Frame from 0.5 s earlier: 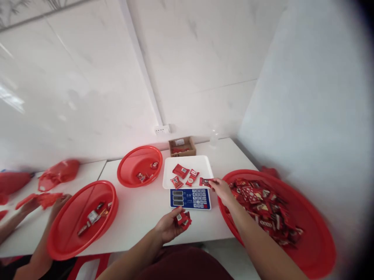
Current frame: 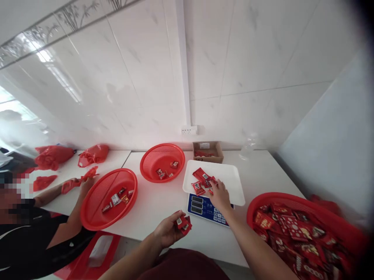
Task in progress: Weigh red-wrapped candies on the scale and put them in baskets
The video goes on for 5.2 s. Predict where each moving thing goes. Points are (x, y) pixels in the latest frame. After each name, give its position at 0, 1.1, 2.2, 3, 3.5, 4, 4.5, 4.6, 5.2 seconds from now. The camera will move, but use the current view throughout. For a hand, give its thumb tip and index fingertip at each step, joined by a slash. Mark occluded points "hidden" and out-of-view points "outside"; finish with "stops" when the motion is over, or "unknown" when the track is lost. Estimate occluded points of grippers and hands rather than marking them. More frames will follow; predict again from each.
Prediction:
handful of red-wrapped candies: (184, 225) (176, 216) (192, 213) (182, 202) (189, 198) hidden hidden hidden (248, 268)
red-wrapped candy: (210, 183) (215, 183) (220, 192) stops
left hand: (182, 211)/(184, 214) (176, 204)/(177, 206) (194, 212)/(196, 201) (182, 201)/(186, 196) (193, 193)/(193, 194) (203, 172)/(203, 169) (202, 221)/(209, 212) (202, 230)/(211, 212) (229, 148)/(245, 146)
right hand: (207, 189)/(208, 181) (213, 184)/(215, 181) (194, 207)/(195, 206) (191, 197)/(192, 201) (196, 209)/(198, 210) (202, 225)/(203, 226) (201, 210)/(201, 207) (202, 212)/(199, 210) (250, 247)/(250, 246)

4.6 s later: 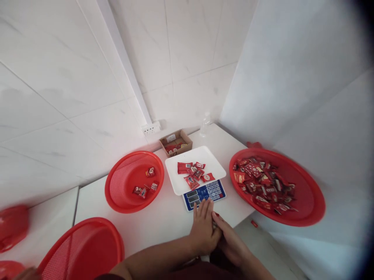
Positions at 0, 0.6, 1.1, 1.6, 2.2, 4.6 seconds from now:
handful of red-wrapped candies: hidden (266, 232) (289, 230) (281, 215) (280, 219) (218, 220)
left hand: (223, 230)/(217, 205) (227, 137)/(233, 130) (203, 163)/(204, 163) (207, 173)/(202, 169) (197, 167)/(186, 163) unknown
right hand: (213, 212)/(206, 210) (258, 213)/(255, 211) (282, 213)/(276, 213) (272, 202)/(267, 202) (270, 205)/(267, 206) (210, 211)/(211, 215)

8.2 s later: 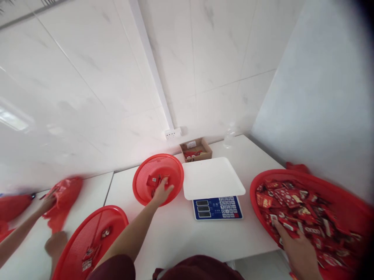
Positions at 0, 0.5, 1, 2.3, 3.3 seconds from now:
red plastic basket: (158, 180) (155, 185) (151, 191) stops
bunch of red-wrapped candies: (156, 184) (155, 193) stops
bunch of small red-wrapped candies: hidden hidden hidden (303, 210) (269, 219)
right hand: (281, 237)/(273, 221) (295, 220)/(295, 217) (263, 213)/(270, 201) (303, 215)/(298, 204) (295, 208)/(284, 200)

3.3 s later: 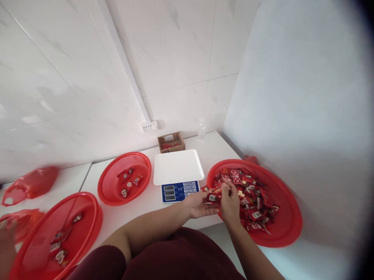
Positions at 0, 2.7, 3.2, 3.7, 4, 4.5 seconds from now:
bunch of small red-wrapped candies: (213, 195) (177, 168) stops
right hand: (225, 183)/(223, 179) (195, 173)/(191, 174) unknown

